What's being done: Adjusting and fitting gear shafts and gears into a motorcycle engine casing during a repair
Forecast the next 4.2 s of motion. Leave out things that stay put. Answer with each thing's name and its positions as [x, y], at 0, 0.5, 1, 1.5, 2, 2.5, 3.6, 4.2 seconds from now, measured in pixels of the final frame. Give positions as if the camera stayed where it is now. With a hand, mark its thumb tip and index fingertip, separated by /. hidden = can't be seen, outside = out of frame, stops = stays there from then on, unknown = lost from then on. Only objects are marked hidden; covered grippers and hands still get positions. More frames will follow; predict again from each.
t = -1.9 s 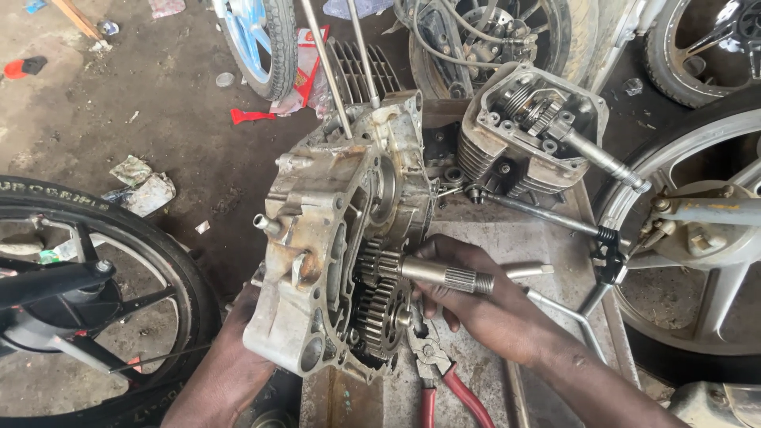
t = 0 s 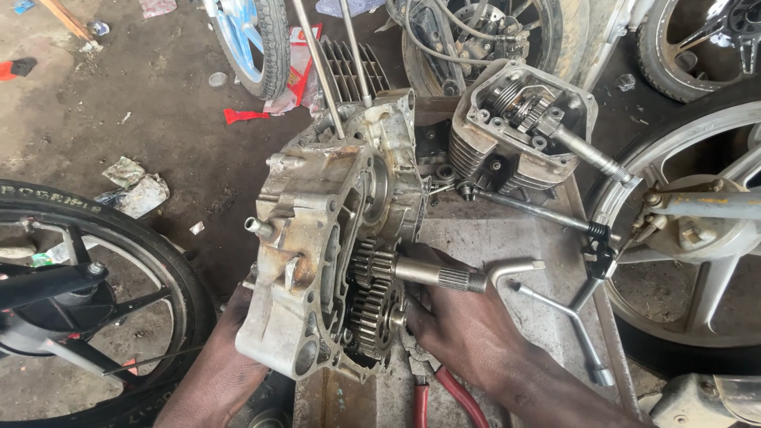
aluminium engine casing half: hidden hidden [328, 242] [325, 238] [322, 235] [309, 233] [326, 233] [329, 232]
splined gear shaft with gears: [397, 273] [400, 273] [401, 274] [399, 270] [395, 271] [377, 271] [394, 273] [399, 270]
right hand: [404, 300]/[394, 280] [414, 302]/[418, 287] [408, 293]/[415, 284] [406, 299]/[411, 273] [416, 296]/[403, 259] [393, 290]/[395, 255] [409, 298]/[408, 246] [421, 304]/[415, 286]

